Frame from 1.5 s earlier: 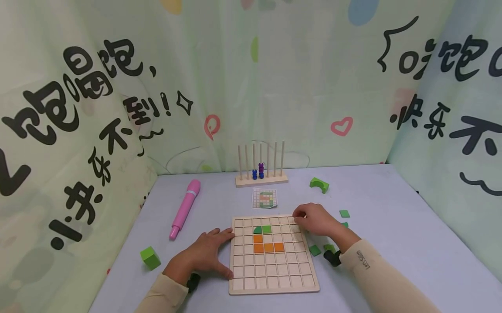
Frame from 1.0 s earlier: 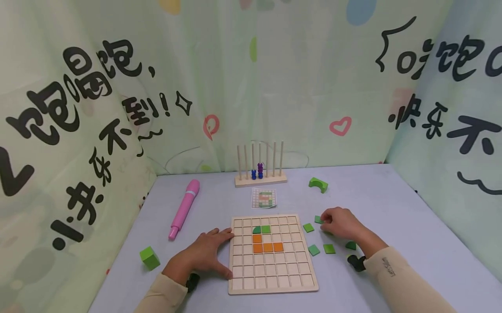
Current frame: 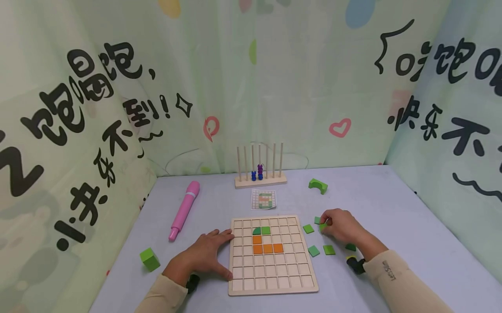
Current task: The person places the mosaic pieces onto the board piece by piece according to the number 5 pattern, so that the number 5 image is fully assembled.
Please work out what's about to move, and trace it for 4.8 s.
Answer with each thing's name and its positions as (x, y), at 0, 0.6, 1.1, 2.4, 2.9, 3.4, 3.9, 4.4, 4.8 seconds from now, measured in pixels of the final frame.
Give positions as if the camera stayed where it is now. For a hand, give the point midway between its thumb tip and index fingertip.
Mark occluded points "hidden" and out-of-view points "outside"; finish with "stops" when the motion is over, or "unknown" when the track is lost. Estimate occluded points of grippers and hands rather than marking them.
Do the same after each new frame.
light green square tile: (322, 227) (297, 226) (277, 227) stops
right hand: (327, 226) (302, 224) (283, 225) (284, 221) (306, 222) (313, 226) (315, 228) (315, 224) (306, 222)

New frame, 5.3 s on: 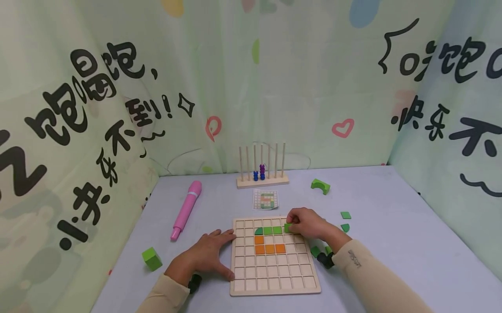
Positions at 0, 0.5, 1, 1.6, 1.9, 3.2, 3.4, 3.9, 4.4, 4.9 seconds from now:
yellow quarter-circle tile: hidden hidden hidden hidden (354, 262) (345, 251) (342, 248) (320, 239) (296, 241) (288, 247)
right hand: (295, 225) (293, 225) (293, 226) (312, 224) (333, 229) (352, 251) (347, 248) (326, 239) (303, 241) (296, 244)

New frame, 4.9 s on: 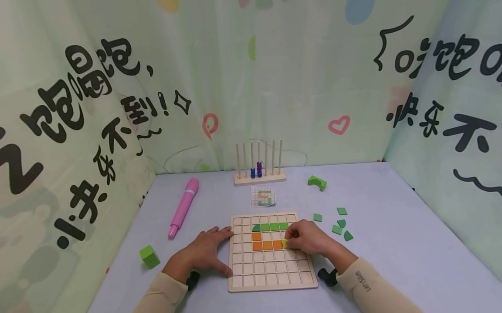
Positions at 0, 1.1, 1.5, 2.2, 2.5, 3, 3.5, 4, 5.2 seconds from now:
green square tile: (318, 217) (318, 217) (318, 217) (316, 217) (314, 219) (297, 240) (290, 252) stops
right hand: (293, 241) (303, 232) (326, 224) (323, 217) (322, 218) (304, 237) (297, 248) (296, 250) (318, 238)

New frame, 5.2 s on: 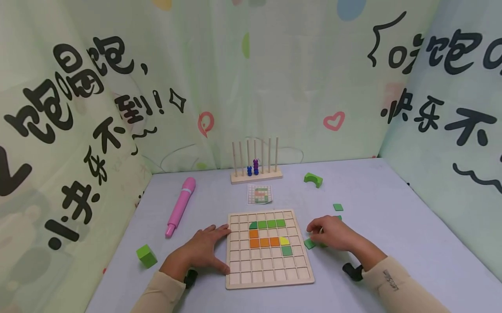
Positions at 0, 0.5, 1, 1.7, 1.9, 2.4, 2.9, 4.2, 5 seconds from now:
green square tile: (310, 243) (309, 243) (310, 242) (290, 254) (288, 258) (287, 261) stops
dark green quarter-circle tile: (344, 231) (344, 231) (344, 231) (344, 231) (344, 231) (344, 231) (344, 231) (343, 230) (334, 226)
right hand: (314, 234) (316, 242) (317, 240) (299, 251) (296, 254) (296, 256) (297, 256) (350, 230) (339, 227)

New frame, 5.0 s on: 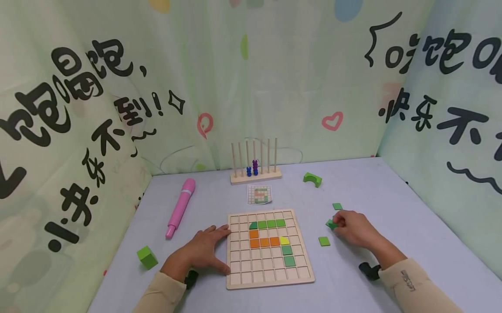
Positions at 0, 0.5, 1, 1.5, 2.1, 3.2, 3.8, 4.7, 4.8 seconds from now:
dark green quarter-circle tile: (333, 225) (308, 240) (293, 269) (291, 275) stops
green square tile: (329, 223) (329, 223) (329, 223) (329, 223) (329, 223) (331, 223) (322, 224) (280, 271) (279, 271)
right hand: (339, 226) (313, 238) (298, 262) (295, 269) (295, 263) (337, 222) (328, 224) (287, 266) (286, 267)

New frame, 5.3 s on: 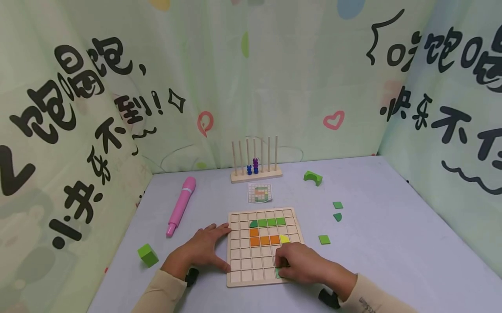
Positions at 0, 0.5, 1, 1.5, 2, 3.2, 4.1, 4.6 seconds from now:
green square tile: (337, 204) (337, 204) (337, 205) (338, 205) (338, 206) (274, 255) (267, 272) (268, 274)
right hand: (285, 269) (289, 253) (326, 216) (343, 205) (343, 205) (282, 251) (274, 268) (274, 269)

